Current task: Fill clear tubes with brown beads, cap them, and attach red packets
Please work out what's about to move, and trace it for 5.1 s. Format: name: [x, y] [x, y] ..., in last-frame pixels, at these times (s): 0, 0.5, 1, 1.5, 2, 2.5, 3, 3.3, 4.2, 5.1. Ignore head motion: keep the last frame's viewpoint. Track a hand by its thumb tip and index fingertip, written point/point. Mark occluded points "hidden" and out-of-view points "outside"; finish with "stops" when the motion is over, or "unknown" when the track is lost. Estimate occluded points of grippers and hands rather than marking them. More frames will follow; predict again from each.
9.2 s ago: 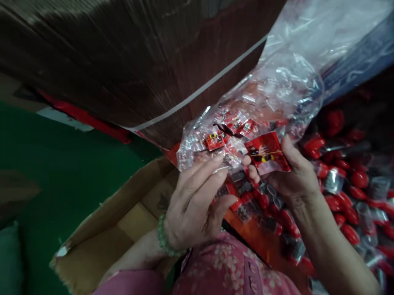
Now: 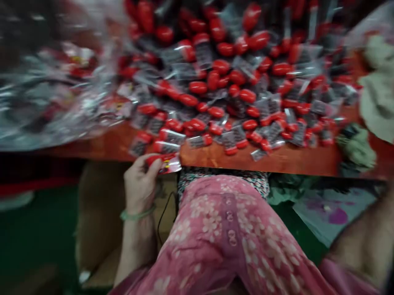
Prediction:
stack of red packets: [165, 164] [161, 167] [171, 154] [153, 169] [154, 163] [154, 148] [153, 149] [154, 149] [150, 150] [149, 150]
red-capped clear tube of beads: [140, 143] [140, 143] [140, 143] [133, 154] [151, 155] [155, 134] [165, 132] [163, 142] [188, 144] [190, 143]
left hand: [159, 162]/[155, 158] [155, 163]/[153, 163] [159, 151]/[161, 150] [143, 165]/[145, 165] [143, 160]/[145, 160] [140, 146]/[141, 148] [148, 154]/[133, 140] [151, 161]/[157, 149] [147, 154]/[150, 157] [151, 156]/[152, 159]

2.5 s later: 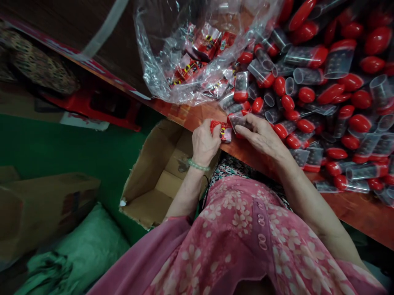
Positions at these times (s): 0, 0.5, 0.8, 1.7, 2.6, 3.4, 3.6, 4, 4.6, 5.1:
red-capped clear tube of beads: [238, 121] [249, 124] [252, 133] [274, 145] [275, 145] [278, 158] [275, 163] [293, 170] [263, 176] hidden
single red packet: hidden hidden hidden hidden hidden [258, 151] [261, 162] [262, 158] [247, 156] [240, 179]
left hand: [218, 126]/[216, 127] [227, 137]/[223, 120] [224, 143]/[234, 135] [229, 136]/[228, 140] [232, 141]/[231, 143] [265, 164]/[259, 161] [265, 165]/[260, 162] [262, 159]/[259, 160] [254, 160]/[245, 160] [238, 181]/[234, 183]
right hand: [235, 128]/[241, 130] [243, 131]/[245, 131] [246, 139]/[246, 138] [270, 151]/[280, 124] [275, 149]/[282, 131] [281, 165]/[289, 154] [276, 170]/[275, 161] [303, 165]/[296, 160] [247, 161]/[251, 163] [242, 187]/[237, 181]

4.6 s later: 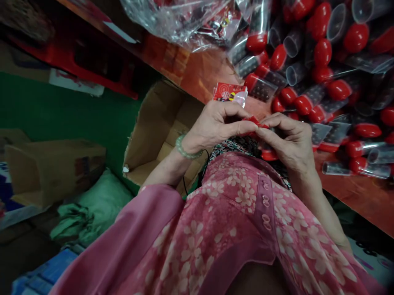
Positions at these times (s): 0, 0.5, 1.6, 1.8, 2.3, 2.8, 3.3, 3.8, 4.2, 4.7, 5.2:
red-capped clear tube of beads: [269, 151] hidden [284, 141] [278, 143] [274, 143] [267, 141] [262, 143] [254, 146] [252, 146] [247, 148] [244, 149]
single red packet: [255, 124] [244, 152] [250, 149] [252, 147] [251, 150] [253, 147] [247, 146] [241, 150] [240, 152] [236, 151] [237, 157]
left hand: [264, 128]/[251, 129] [240, 154]/[234, 157] [255, 157]/[247, 155] [258, 154]/[249, 154] [263, 157]/[256, 157] [266, 149]/[261, 154] [261, 152]/[257, 152] [259, 151]/[251, 158] [257, 152]/[248, 156] [253, 158]/[249, 151] [256, 153]/[245, 159]
right hand: [254, 130]/[258, 133] [243, 160]/[238, 154] [299, 129]/[300, 121] [288, 136]/[289, 129] [279, 133]/[283, 127] [275, 129]/[275, 127] [269, 136]/[273, 131] [260, 140]/[265, 135] [259, 141]/[257, 139] [256, 143]/[253, 140] [255, 141]/[251, 141]

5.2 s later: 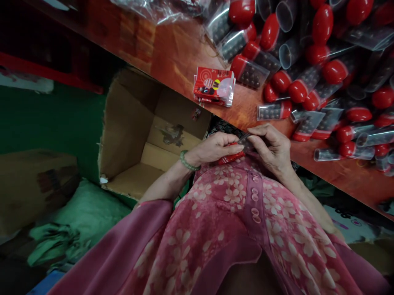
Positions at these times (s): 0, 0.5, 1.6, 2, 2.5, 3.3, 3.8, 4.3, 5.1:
red-capped clear tube of beads: [238, 147] [238, 143] [235, 147] [189, 138] [176, 136] stops
red-capped clear tube of beads: [274, 111] [274, 111] [274, 111] [274, 111] [274, 111] [274, 111] [274, 111] [274, 111] [294, 116]
single red packet: [231, 155] [233, 145] [232, 152] [189, 138] [175, 139] stops
single red packet: [196, 114] [196, 114] [196, 114] [196, 114] [196, 114] [202, 138] [227, 157] [232, 160] [239, 156]
left hand: [252, 151]/[240, 157] [249, 154]/[242, 147] [244, 143]/[244, 147] [193, 138]/[193, 141] unknown
right hand: [250, 137]/[245, 137] [246, 136]/[242, 136] [234, 150]/[232, 140] [228, 148]/[222, 146] [231, 142]/[230, 139] [213, 151]/[209, 130] [236, 155]/[234, 156] [264, 143]/[259, 136] [299, 118]/[293, 93]

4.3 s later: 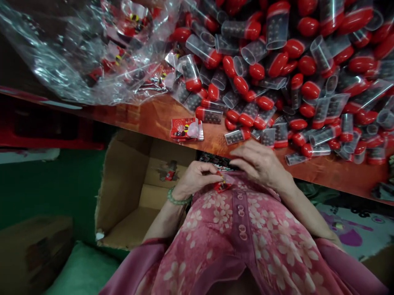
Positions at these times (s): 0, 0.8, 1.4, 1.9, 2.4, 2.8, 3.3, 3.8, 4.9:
red-capped clear tube of beads: [237, 136] [244, 139] [236, 160] [240, 164] [234, 161] [234, 155] [235, 158] [233, 164] [234, 164]
single red packet: [222, 183] [226, 177] [227, 176] [228, 176] [226, 174] [225, 174] [225, 172] [224, 174] [225, 176]
left hand: [227, 179]/[218, 181] [226, 174]/[221, 173] [227, 172]/[223, 176] [228, 172]/[223, 177] [227, 173]/[221, 180] [229, 168]/[229, 173] [236, 169]/[231, 173] [237, 174]/[230, 176] [232, 170]/[232, 176]
right hand: [231, 164]/[227, 158] [246, 140]/[233, 127] [241, 166]/[242, 147] [244, 166]/[239, 151] [235, 161]/[233, 146] [233, 154]/[232, 144] [237, 160]/[238, 147] [235, 164]/[236, 154] [236, 165]/[238, 156]

